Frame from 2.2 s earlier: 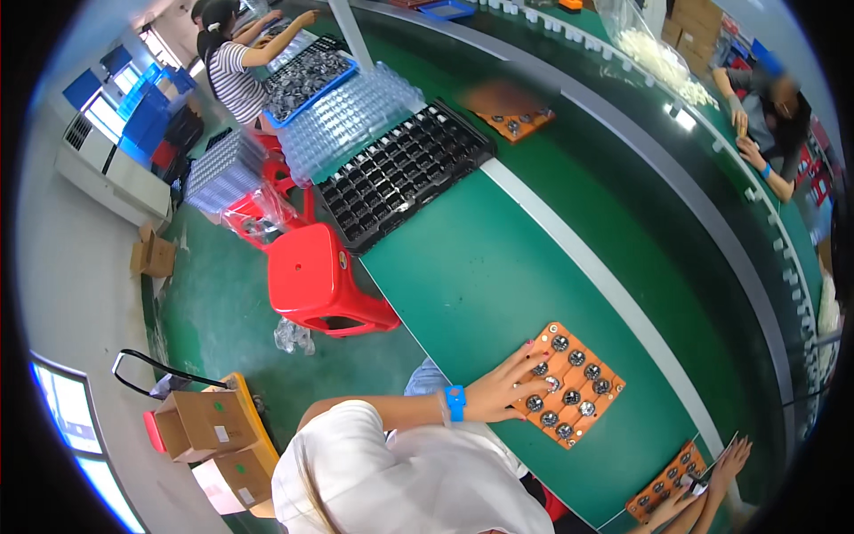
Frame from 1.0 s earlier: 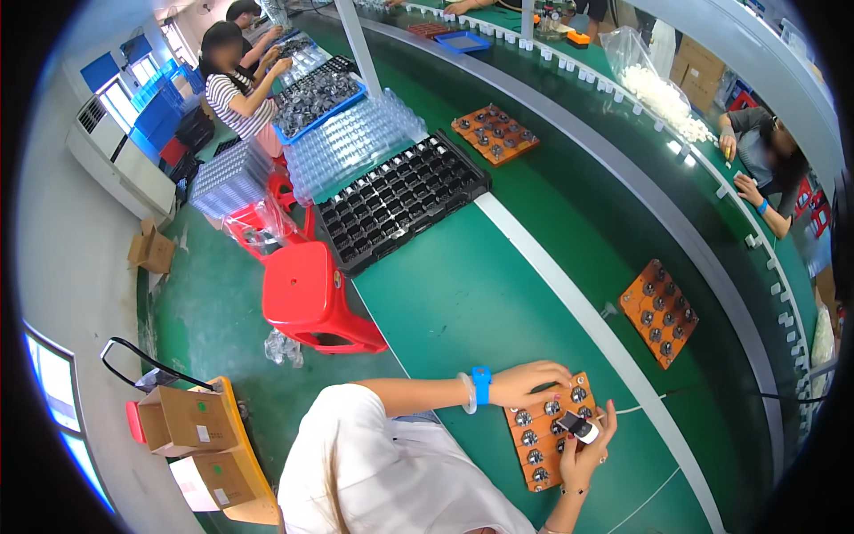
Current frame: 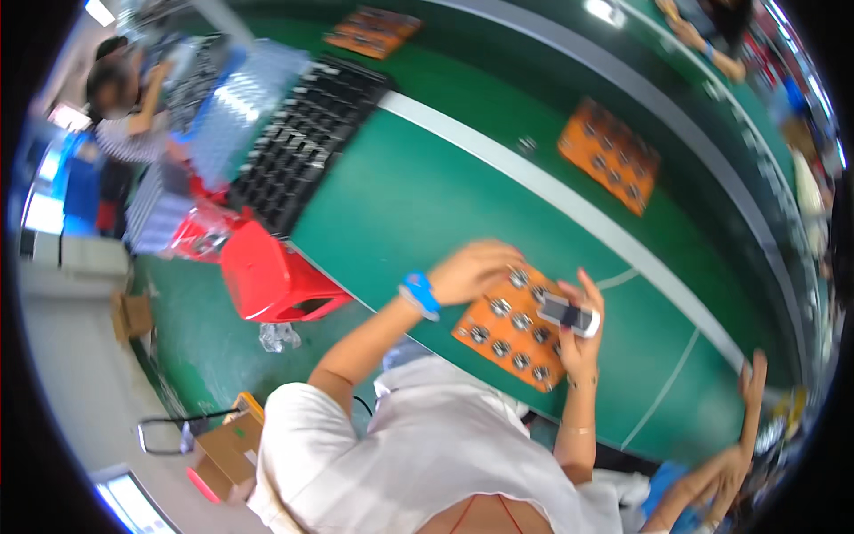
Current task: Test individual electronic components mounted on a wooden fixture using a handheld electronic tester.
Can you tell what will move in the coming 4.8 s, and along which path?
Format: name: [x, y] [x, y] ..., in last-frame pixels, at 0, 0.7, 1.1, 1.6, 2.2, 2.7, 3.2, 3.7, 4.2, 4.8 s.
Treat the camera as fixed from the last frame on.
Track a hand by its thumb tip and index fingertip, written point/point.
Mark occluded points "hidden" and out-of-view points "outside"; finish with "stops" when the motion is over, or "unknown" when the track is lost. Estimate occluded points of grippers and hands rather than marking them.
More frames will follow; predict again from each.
orange wooden fixture with components: [518, 324] [519, 322] [524, 324] [530, 313] [542, 270] [529, 273] [528, 286] [527, 303] stops
white and black corded tester: [570, 315] [564, 301] [572, 370] [597, 349] [625, 209] [615, 308] [613, 279] [597, 263] [545, 284] [571, 287]
round electronic component: [527, 144] [527, 144] [527, 144] [509, 117] [539, 122] stops
round electronic component: hidden [540, 367] [538, 369] [555, 357] [588, 260] [571, 240] [533, 235] [506, 259] [522, 273] hidden
round electronic component: hidden [519, 357] [518, 359] [532, 350] [573, 281] [566, 267] [548, 257] [531, 270] stops
round electronic component: hidden [497, 345] [496, 346] [507, 341] [555, 302] [560, 294] [563, 279] [553, 281] hidden hidden
round electronic component: hidden [476, 331] [475, 332] [481, 334] [539, 322] [555, 319] [576, 300] [575, 292] hidden hidden
round electronic component: hidden [493, 304] [492, 306] [493, 302] [513, 301] [522, 315] [549, 318] [562, 320] hidden hidden
round electronic component: hidden [516, 317] [515, 319] [520, 311] [531, 280] [528, 288] [535, 299] [539, 311] stops
round electronic component: hidden [537, 330] [537, 332] [544, 319] [548, 259] [534, 261] [520, 275] [518, 301] stops
round electronic component: hidden hidden [556, 343] [567, 326] [565, 239] [540, 235] [507, 254] [493, 290] hidden hidden
round electronic component: hidden hidden [574, 318] [579, 294] [541, 216] [522, 250] [501, 285] [479, 321] stops
round electronic component: hidden hidden [554, 305] [556, 286] [523, 238] [509, 267] [493, 296] [503, 331] stops
round electronic component: hidden [533, 290] [533, 292] [531, 278] [513, 279] [497, 281] [507, 318] [526, 340] stops
round electronic component: [518, 278] [513, 275] [513, 275] [505, 268] [496, 290] [488, 310] [521, 342] [549, 352] stops
left hand: [507, 282]/[520, 265] [510, 286]/[526, 264] [509, 290]/[524, 268] [506, 128]/[506, 99] [503, 287]/[516, 252] [503, 218]/[517, 206] [484, 270]/[491, 248] [490, 274]/[496, 237] [520, 288]/[535, 245] [520, 280]/[545, 245]
right hand: [558, 320]/[573, 298] [560, 311]/[571, 290] [567, 372]/[588, 360] [587, 347]/[610, 344] [612, 220]/[626, 204] [605, 309]/[625, 295] [605, 286]/[622, 271] [587, 273]/[600, 255] [541, 295]/[550, 267] [563, 295]/[576, 277]

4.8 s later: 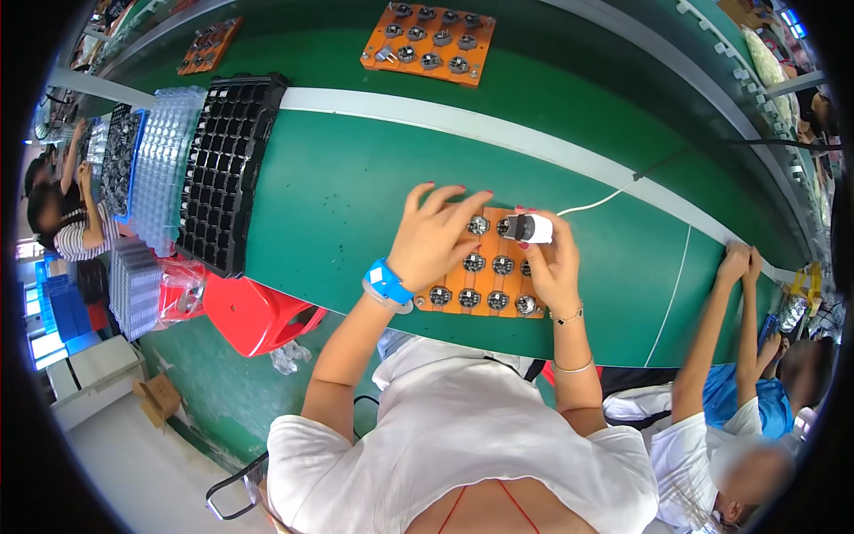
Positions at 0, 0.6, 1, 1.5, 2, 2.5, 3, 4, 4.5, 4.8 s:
white and black corded tester: [528, 228] [541, 234] [541, 238] [583, 237] [565, 245] [570, 278] [592, 279] [534, 281] [524, 280] [519, 276]
round electronic component: [474, 262] [474, 262] hidden hidden hidden hidden hidden [473, 265] [489, 273] [473, 267]
left hand: [470, 236]/[482, 192] [479, 242]/[490, 192] [511, 245]/[521, 208] [519, 241]/[533, 208] [539, 247]/[550, 217] [527, 284]/[536, 263] [518, 284]/[528, 261] [473, 279]/[481, 253] [484, 285]/[488, 254] [446, 278]/[447, 248]
right hand: [522, 239]/[530, 215] [531, 246]/[543, 219] [539, 248]/[546, 221] [571, 248]/[583, 223] [561, 254]/[571, 229] [561, 287]/[570, 262] [580, 287]/[594, 265] [527, 291]/[534, 265] [519, 288]/[528, 261] [514, 286]/[518, 257]

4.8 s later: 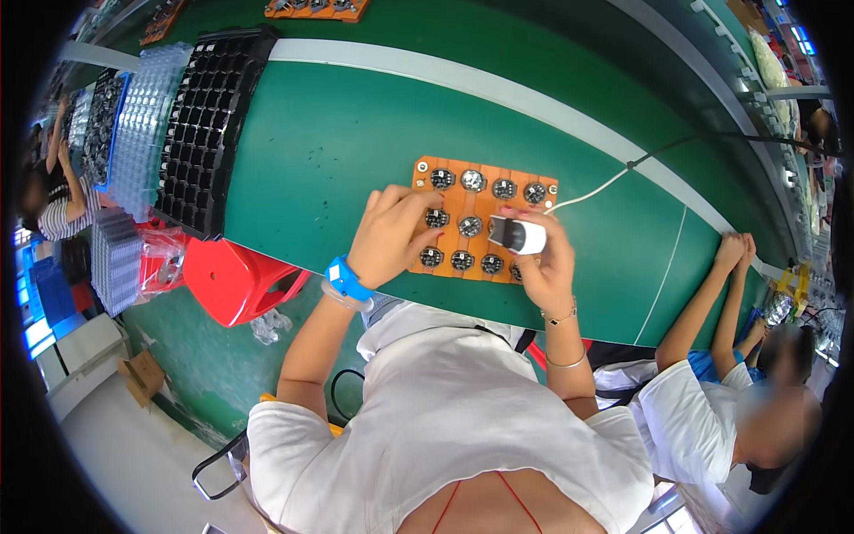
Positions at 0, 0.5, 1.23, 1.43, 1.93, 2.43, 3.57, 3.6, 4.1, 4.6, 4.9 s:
white and black corded tester: [518, 236] [492, 232] [468, 273] [477, 270] [502, 274] [528, 269] [531, 278] [530, 279] [575, 274] [559, 288] [611, 258]
round electronic component: [436, 218] [454, 224] [433, 220] stops
left hand: [439, 236]/[442, 203] [450, 239]/[450, 204] [437, 278]/[435, 259] [432, 272]/[434, 250] [459, 281]/[466, 261] [457, 277]/[465, 256] [498, 282]/[508, 258] [499, 283]/[509, 258] [507, 279]/[523, 261] [529, 291]/[545, 266] [522, 279]/[535, 264]
right hand: [512, 247]/[518, 216] [493, 243]/[497, 213] [469, 280]/[467, 253] [475, 282]/[474, 256] [500, 282]/[504, 255] [521, 279]/[532, 253] [529, 286]/[537, 258] [527, 286]/[536, 258] [563, 287]/[581, 262] [548, 297]/[563, 275] [604, 269]/[622, 247]

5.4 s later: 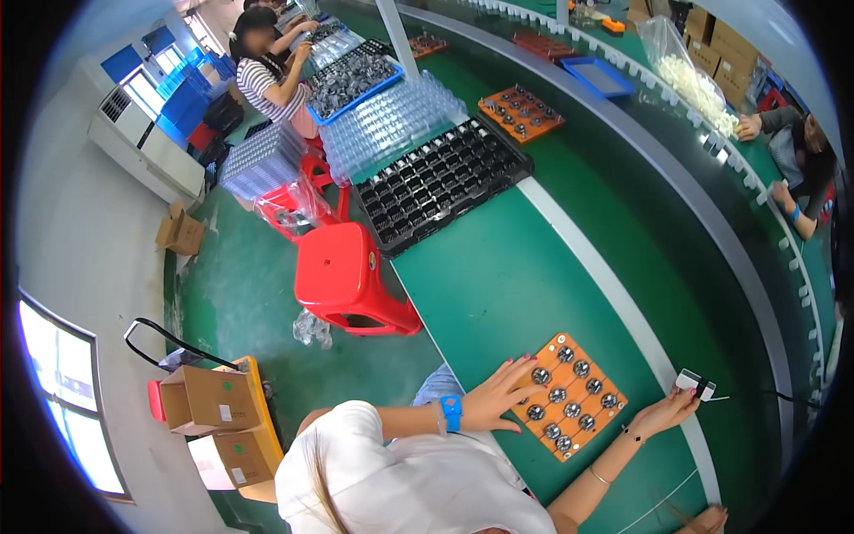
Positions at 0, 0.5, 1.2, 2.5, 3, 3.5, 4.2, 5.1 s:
orange wooden fixture with components: [563, 396] [597, 375] [684, 284] [682, 239] stops
white and black corded tester: [695, 386] [695, 385] [692, 388] [667, 337] [666, 338] [663, 337] stops
round electronic component: [566, 355] [595, 330] [683, 245] [682, 205] stops
round electronic component: [582, 368] [611, 342] [695, 260] [693, 217] stops
round electronic component: [594, 386] [624, 360] [701, 273] [703, 228] stops
round electronic component: [608, 400] [638, 375] [712, 288] [708, 251] stops
round electronic component: [587, 422] [618, 396] [701, 304] [703, 253] stops
round electronic component: [572, 410] [605, 385] [690, 290] [694, 241] stops
round electronic component: [558, 395] [589, 369] [678, 276] [682, 230] stops
round electronic component: [540, 376] [572, 350] hidden [673, 215] stops
round electronic component: [535, 413] [571, 388] [666, 289] [671, 242] stops
round electronic component: [552, 430] [587, 407] [683, 307] [687, 256] stops
round electronic component: [564, 443] [600, 419] [689, 320] [684, 283] stops
left hand: [525, 425]/[547, 387] [554, 400]/[571, 348] [652, 301]/[671, 249] [664, 342]/[671, 325] [659, 341]/[669, 324] [658, 338]/[666, 323] stops
right hand: [693, 394]/[698, 385] [695, 393]/[697, 386] [691, 396]/[695, 389] [667, 344]/[670, 339] [660, 348]/[666, 339] [655, 346]/[662, 340] stops

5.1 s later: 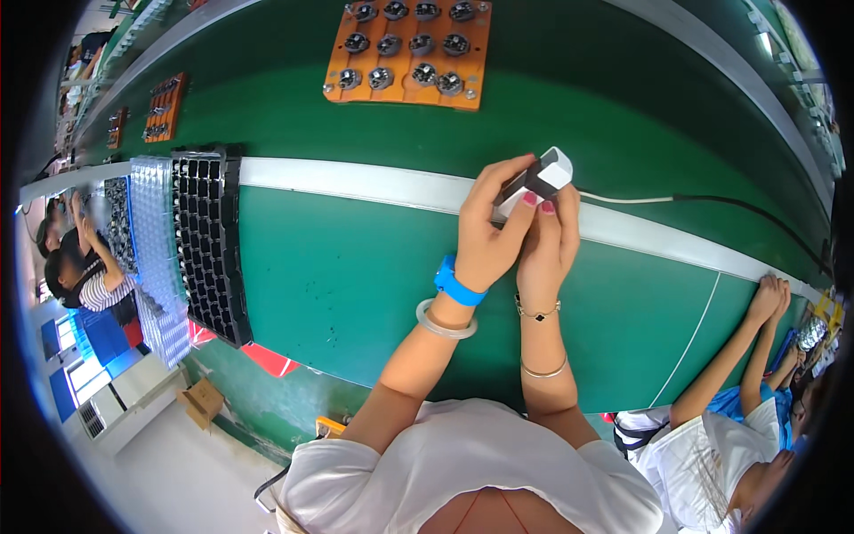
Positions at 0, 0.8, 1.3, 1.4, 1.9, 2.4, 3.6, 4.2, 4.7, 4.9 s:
right hand: [546, 205]/[546, 176] [548, 205]/[548, 174] [548, 198]/[550, 172] [545, 199]/[550, 172] [548, 197]/[553, 170] [551, 198]/[552, 171] [558, 193]/[557, 164] stops

